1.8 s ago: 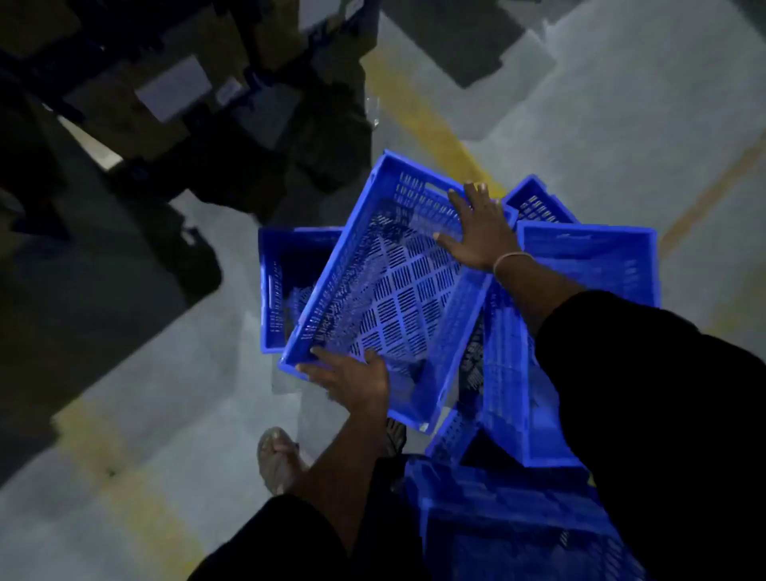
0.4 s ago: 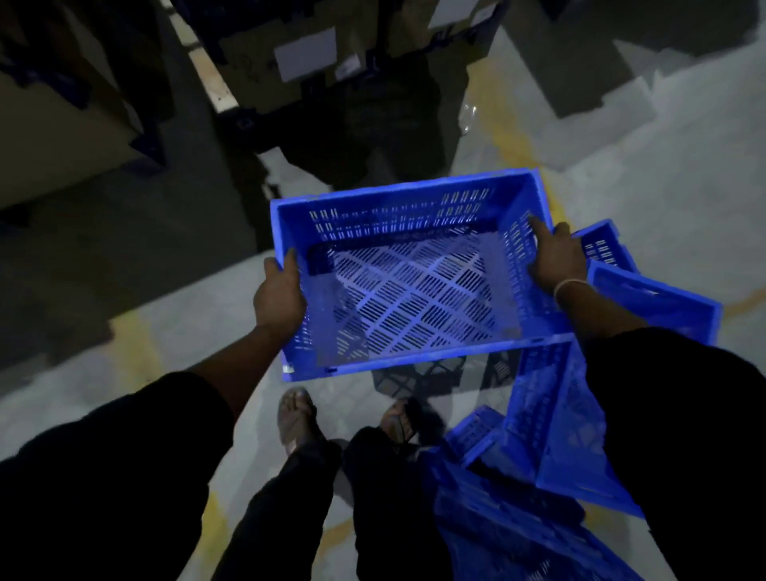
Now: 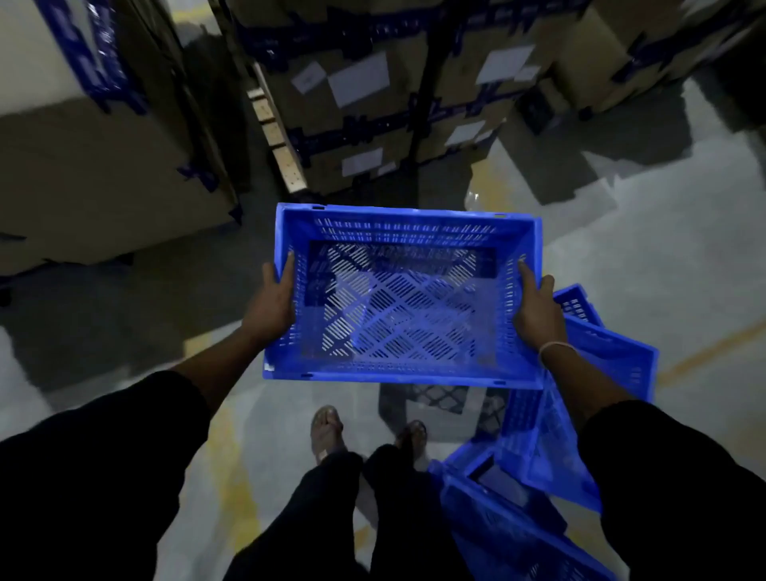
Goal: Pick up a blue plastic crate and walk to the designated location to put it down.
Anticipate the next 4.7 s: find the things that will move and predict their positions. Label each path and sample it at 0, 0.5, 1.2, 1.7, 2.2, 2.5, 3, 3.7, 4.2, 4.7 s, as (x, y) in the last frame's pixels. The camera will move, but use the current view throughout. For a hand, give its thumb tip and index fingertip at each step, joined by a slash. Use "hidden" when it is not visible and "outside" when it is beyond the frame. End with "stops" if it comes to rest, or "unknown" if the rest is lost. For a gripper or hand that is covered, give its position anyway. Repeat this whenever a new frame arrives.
blue plastic crate: (405, 297) (316, 322) (79, 478) outside outside outside outside outside hidden hidden
left hand: (294, 304)/(293, 252) (152, 363)/(140, 318) outside outside outside outside outside unknown
right hand: (527, 311)/(522, 263) (465, 271)/(453, 228) (196, 321)/(149, 294) outside outside outside outside outside unknown

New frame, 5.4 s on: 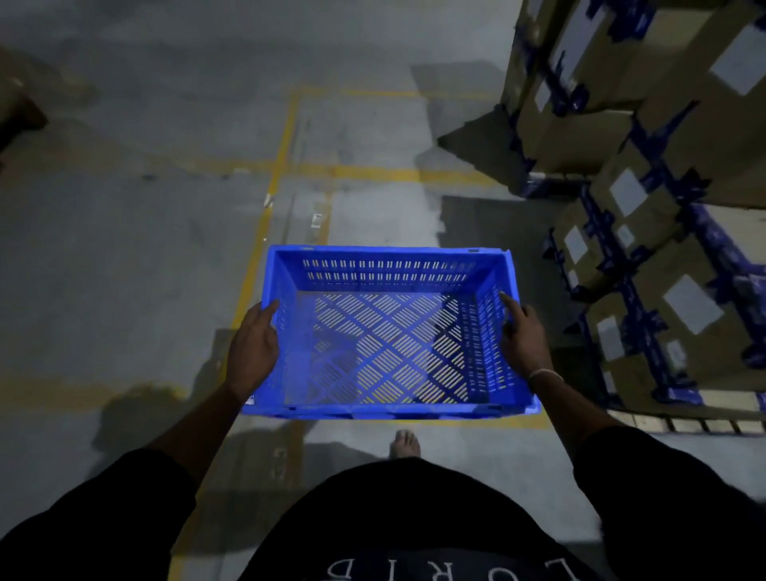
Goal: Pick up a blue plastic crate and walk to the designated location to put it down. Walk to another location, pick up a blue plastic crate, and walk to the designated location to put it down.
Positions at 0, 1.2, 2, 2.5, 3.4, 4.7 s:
blue plastic crate: (389, 333) (366, 82) (373, 123) (375, 154) (373, 139) (376, 88)
left hand: (269, 330)/(274, 303) (300, 109)/(305, 97) (330, 142)/(330, 136) (335, 171)/(336, 163) (349, 157)/(347, 148) (403, 142)/(421, 145)
right hand: (508, 330)/(503, 296) (437, 113)/(435, 95) (421, 147)/(421, 136) (415, 172)/(415, 161) (403, 161)/(410, 153) (415, 180)/(443, 194)

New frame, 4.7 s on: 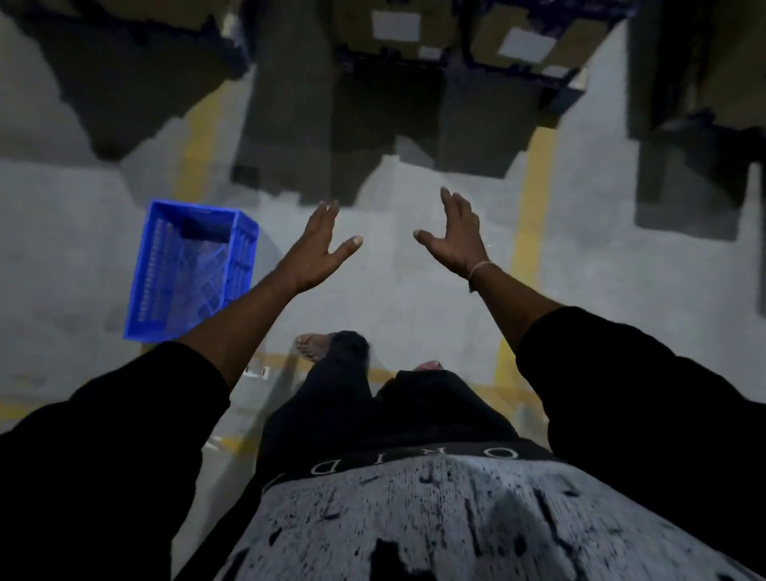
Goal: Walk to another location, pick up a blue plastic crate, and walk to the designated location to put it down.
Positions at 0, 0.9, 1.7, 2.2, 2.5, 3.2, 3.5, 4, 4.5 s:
left hand: (360, 239)/(335, 205) outside outside outside outside outside outside outside outside
right hand: (418, 232)/(446, 192) outside outside outside outside outside outside outside outside

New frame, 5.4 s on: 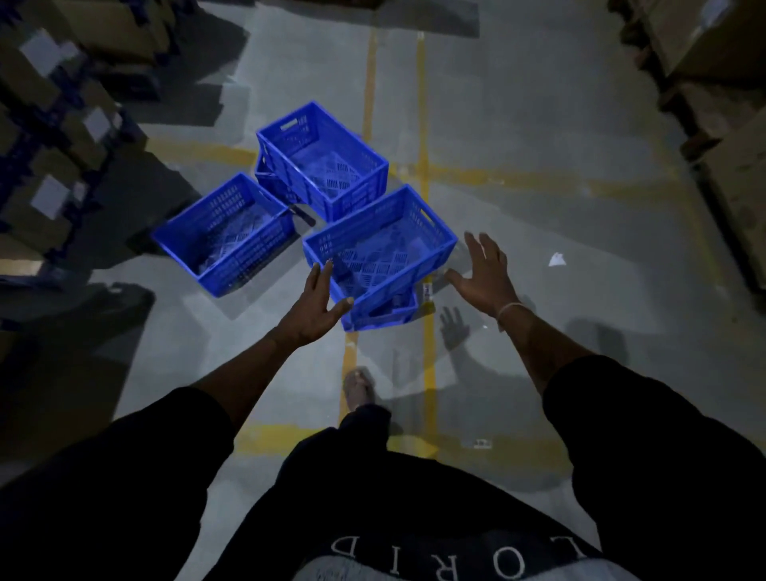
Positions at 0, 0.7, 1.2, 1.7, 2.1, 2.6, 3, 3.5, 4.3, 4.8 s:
blue plastic crate: (379, 249) (379, 249) (380, 250) (373, 268) (377, 262) (372, 240) (360, 255) (338, 308) (284, 492) outside
left hand: (352, 300)/(328, 262) (365, 215)/(337, 198) (370, 227)/(341, 228) (343, 267)/(323, 262) (337, 266)/(319, 254) (333, 261)/(306, 241) (357, 300)/(326, 294) (393, 386)/(361, 398) outside outside
right hand: (446, 270)/(470, 236) (431, 185)/(438, 163) (424, 198)/(424, 183) (420, 222)/(416, 208) (431, 208)/(421, 195) (446, 155)/(427, 139) (432, 145)/(408, 131) (379, 189)/(353, 175) (271, 389)/(221, 384) outside

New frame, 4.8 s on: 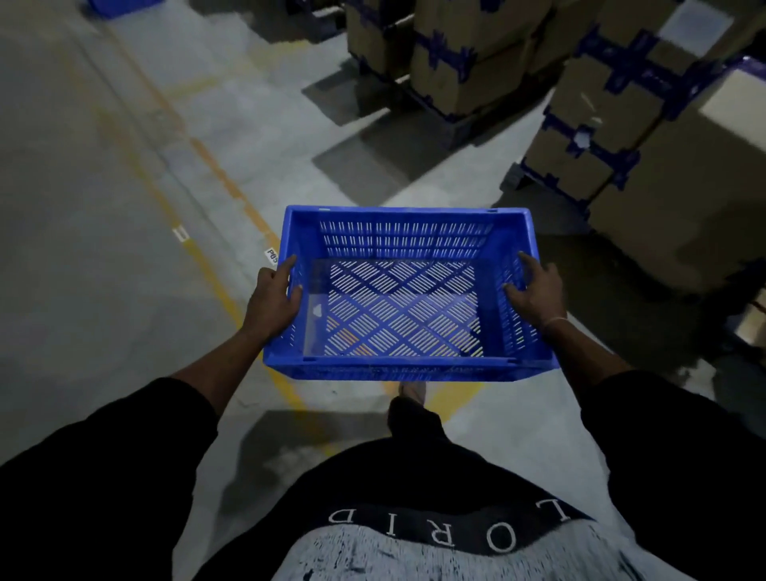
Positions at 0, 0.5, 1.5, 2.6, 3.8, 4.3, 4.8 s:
blue plastic crate: (409, 294) (370, 190) (245, 56) outside outside outside outside
left hand: (300, 286)/(291, 256) (274, 209)/(257, 185) (171, 71)/(156, 57) outside outside outside outside
right hand: (506, 285)/(524, 255) (445, 163)/(452, 134) (306, 32)/(301, 18) outside outside outside outside

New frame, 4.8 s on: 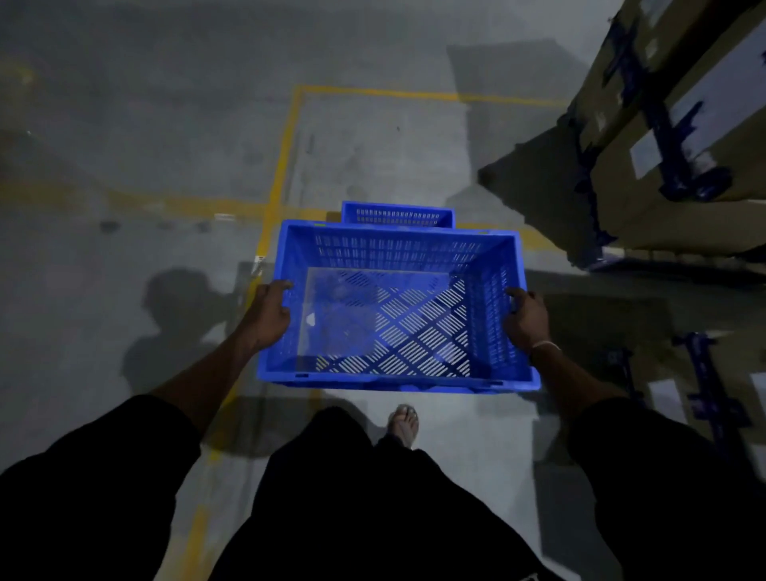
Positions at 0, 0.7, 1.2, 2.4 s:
blue plastic crate: (400, 307) (397, 208) (395, 213) (400, 209)
left hand: (280, 308)/(288, 287) (320, 218)/(322, 202) (332, 220)/(336, 209) (361, 224)/(350, 199)
right hand: (513, 319)/(509, 296) (472, 216)/(473, 202) (457, 221)/(457, 209) (443, 224)/(461, 207)

